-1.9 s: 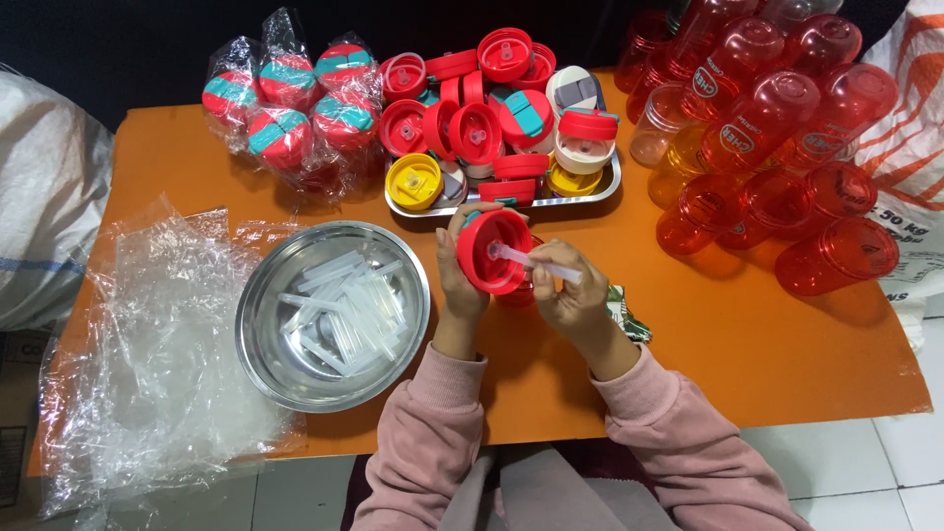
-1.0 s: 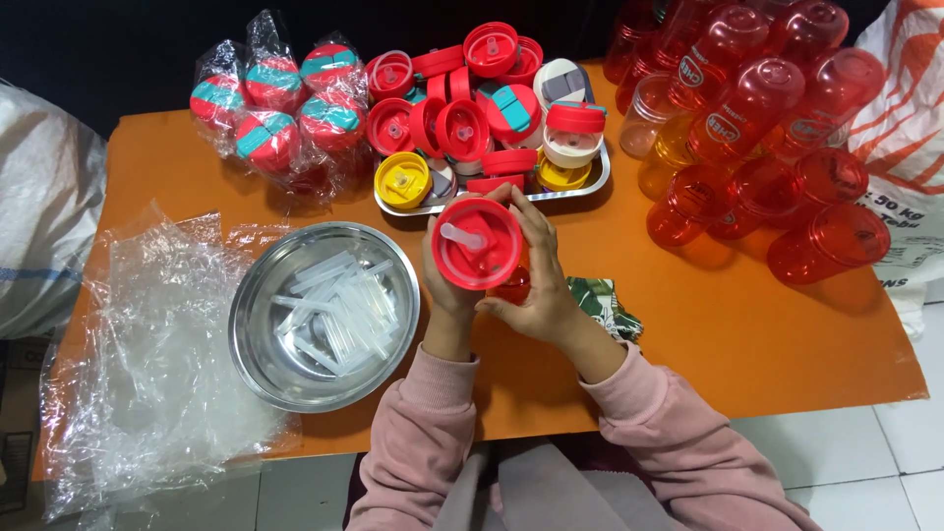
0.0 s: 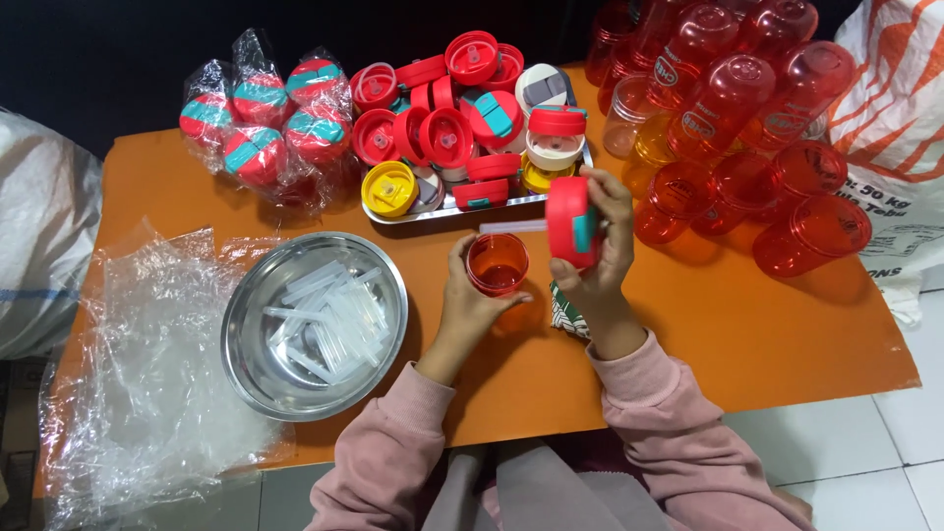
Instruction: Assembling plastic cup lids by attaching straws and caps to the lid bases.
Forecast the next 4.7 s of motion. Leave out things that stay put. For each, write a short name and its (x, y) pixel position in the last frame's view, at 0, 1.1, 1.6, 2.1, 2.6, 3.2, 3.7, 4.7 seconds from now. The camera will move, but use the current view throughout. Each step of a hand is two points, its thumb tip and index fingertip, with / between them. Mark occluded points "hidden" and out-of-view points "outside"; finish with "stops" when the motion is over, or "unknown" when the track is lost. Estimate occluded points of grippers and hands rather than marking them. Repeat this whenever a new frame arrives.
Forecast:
red lid with teal flap: (571, 223) (484, 251) (486, 251) (486, 251) (487, 254) (493, 258) (483, 251) (501, 265)
translucent red cup: (497, 265) hidden hidden hidden hidden hidden hidden (507, 312)
left hand: (532, 297)/(471, 235) (517, 281)/(471, 230) (517, 278)/(473, 230) (520, 292)/(481, 237) (519, 292)/(483, 238) (524, 284)/(489, 237) (522, 280)/(489, 235) (516, 297)/(518, 268)
right hand: (545, 263)/(590, 186) (465, 291)/(465, 230) (466, 287)/(471, 230) (468, 290)/(483, 228) (484, 293)/(479, 229) (474, 295)/(484, 227) (475, 299)/(476, 227) (485, 289)/(482, 248)

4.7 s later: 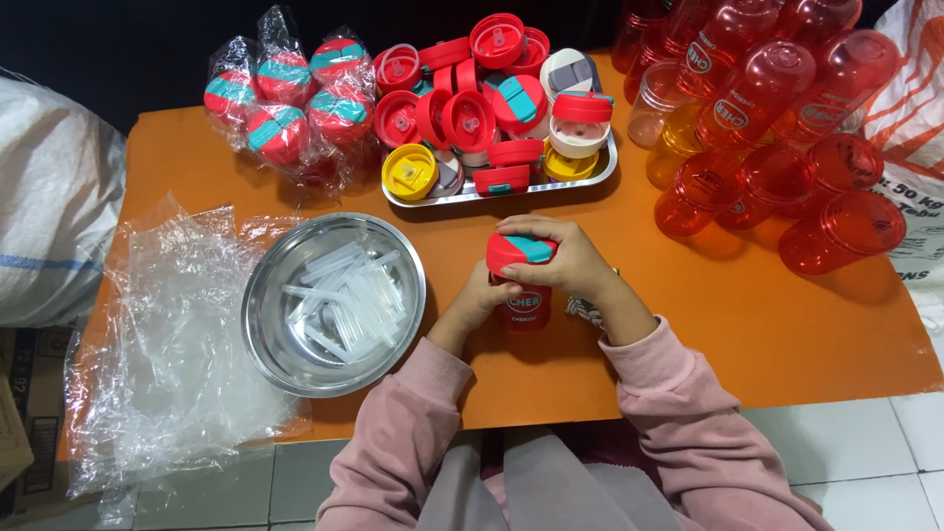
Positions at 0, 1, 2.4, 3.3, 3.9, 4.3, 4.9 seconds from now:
left hand: (533, 285)/(535, 256) (528, 275)/(505, 224) (541, 296)/(516, 230) (538, 307)/(523, 237) (501, 245)/(503, 224) (500, 232)/(497, 229) (495, 223)/(498, 231)
right hand: (502, 276)/(500, 235) (520, 220)/(500, 206) (490, 278)/(495, 217) (510, 298)/(492, 227) (505, 243)/(496, 227) (505, 220)/(502, 222) (506, 222)/(506, 227)

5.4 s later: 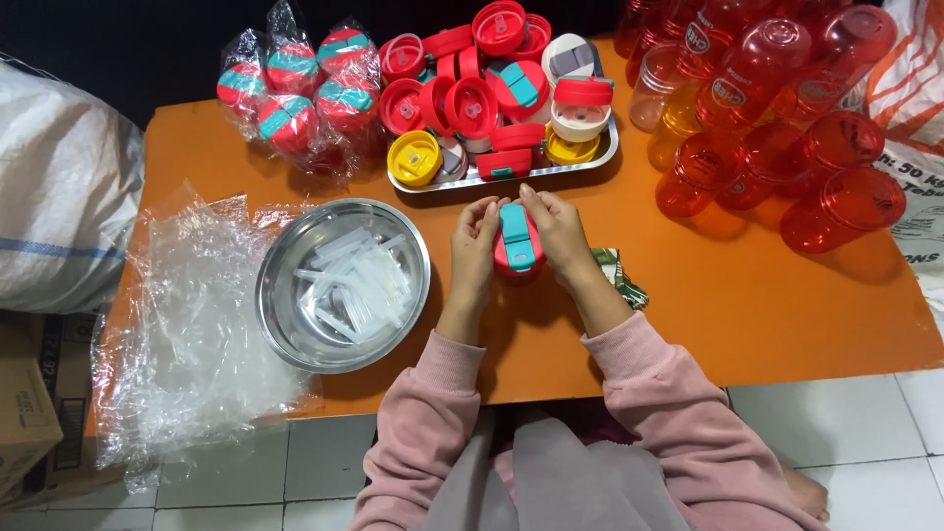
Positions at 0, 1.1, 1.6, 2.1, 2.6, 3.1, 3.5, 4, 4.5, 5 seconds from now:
red lid with teal flap: (516, 237) (501, 246) (501, 246) (501, 246) (501, 246) (501, 246) (501, 246) (501, 246) (503, 251) (587, 204)
translucent red cup: (518, 271) (503, 272) (503, 272) (503, 272) (503, 272) (503, 272) (503, 272) (503, 272) (503, 279) (535, 211)
clear plastic bag: hidden (181, 363) (189, 372) (308, 336) (459, 296) (461, 293) (426, 320) (408, 316) (423, 290) (468, 214)
left hand: (494, 204)/(495, 196) (232, 366)/(189, 364) (203, 382)/(198, 382) (366, 390)/(362, 396) (471, 369)/(474, 367) (495, 337)/(468, 304) (424, 340)/(418, 315) (432, 317)/(389, 306) (415, 300)/(409, 275) (492, 232)/(450, 209)
right hand: (518, 187)/(509, 209) (235, 406)/(209, 412) (221, 400)/(198, 361) (329, 307)/(350, 248) (545, 269)/(550, 241) (490, 406)/(461, 354) (541, 290)/(539, 259) (546, 277)/(513, 222) (521, 291)/(487, 227) (551, 238)/(594, 156)

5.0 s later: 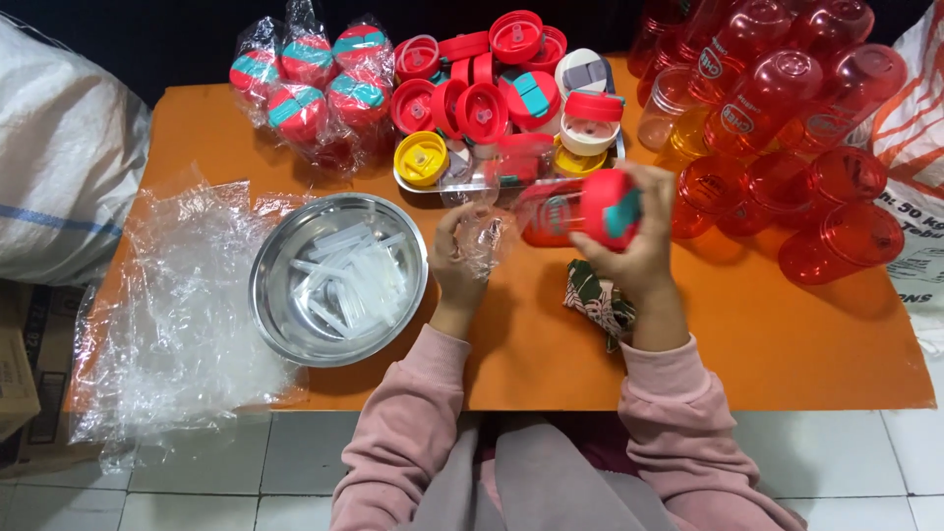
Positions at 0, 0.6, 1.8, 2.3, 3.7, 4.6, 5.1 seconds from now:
red lid with teal flap: (611, 208) (650, 219) (552, 223) (556, 226) (527, 226) (542, 247) (545, 239)
translucent red cup: (555, 212) (579, 206) (502, 223) (506, 222) (491, 197) (544, 280) (540, 276)
clear plastic bag: (487, 209) (499, 215) (534, 230) (548, 228) (524, 220) (548, 252) (558, 246)
left hand: (509, 230)/(468, 203) (507, 233)/(499, 218) (569, 274)/(562, 245) (534, 250)/(528, 220) (488, 230)/(536, 217) (476, 232)/(495, 267) (523, 243)/(509, 200)
right hand: (570, 240)/(621, 161) (597, 252)/(673, 174) (549, 266)/(561, 237) (546, 268)/(572, 198) (505, 261)/(545, 193) (541, 278)/(517, 227) (585, 199)/(571, 190)

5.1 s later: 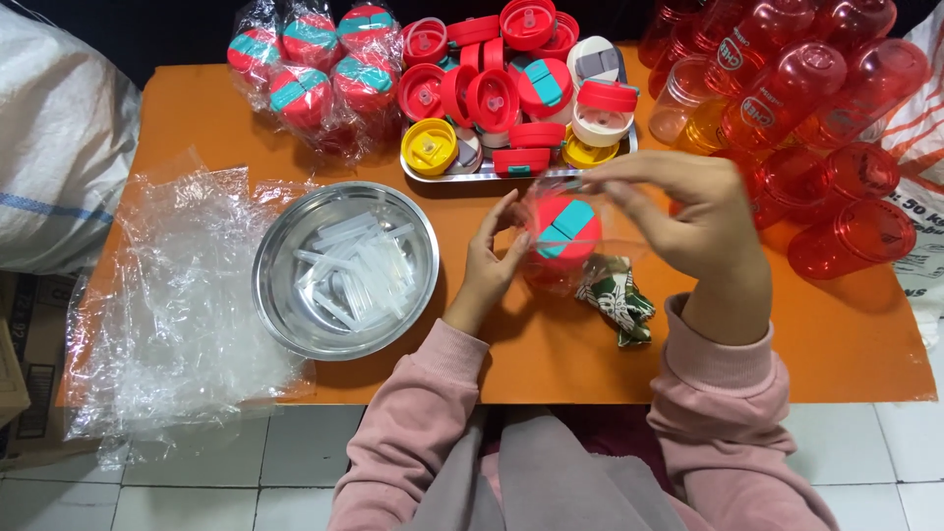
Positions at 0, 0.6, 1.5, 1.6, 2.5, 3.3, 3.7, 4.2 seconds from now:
red lid with teal flap: (565, 229) (565, 229) (545, 246) (545, 244) (554, 236) (530, 206) (529, 202) (519, 205)
translucent red cup: (555, 267) (555, 267) (550, 284) (550, 283) (549, 273) (527, 240) (527, 239) (519, 244)
clear plastic bag: (568, 239) (567, 239) (553, 256) (553, 254) (560, 233) (529, 206) (537, 205) (526, 210)
left hand: (529, 235)/(515, 191) (538, 287)/(520, 190) (500, 256)/(531, 205) (501, 253)/(531, 208) (499, 221)/(512, 220) (496, 222)/(496, 197) (505, 220)/(492, 189) (497, 216)/(487, 189)
right hand: (603, 190)/(589, 181) (608, 277)/(612, 175) (541, 261)/(553, 244) (544, 262)/(564, 243) (635, 235)/(678, 142) (541, 209)/(544, 161) (537, 253)/(537, 250) (525, 263)/(532, 190)

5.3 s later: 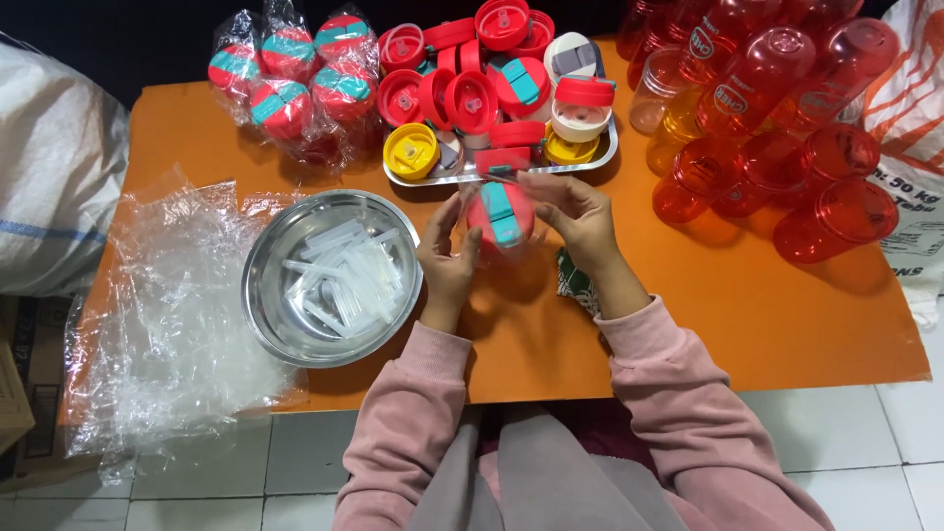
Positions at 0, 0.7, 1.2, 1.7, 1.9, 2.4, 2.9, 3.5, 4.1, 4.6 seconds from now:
left hand: (481, 231)/(456, 197) (454, 223)/(460, 214) (434, 228)/(442, 201) (432, 214)/(433, 225) (436, 211)/(438, 210) (436, 206)/(437, 223) (437, 210)/(432, 232) (438, 219)/(434, 237) (439, 214)/(442, 230) (513, 256)/(447, 215)
right hand: (528, 205)/(529, 179) (546, 192)/(529, 185) (560, 176)/(534, 189) (560, 177)/(539, 194) (560, 177)/(543, 191) (554, 177)/(550, 208) (543, 186)/(541, 204) (543, 190)/(542, 201) (541, 197)/(538, 219) (549, 187)/(553, 221)

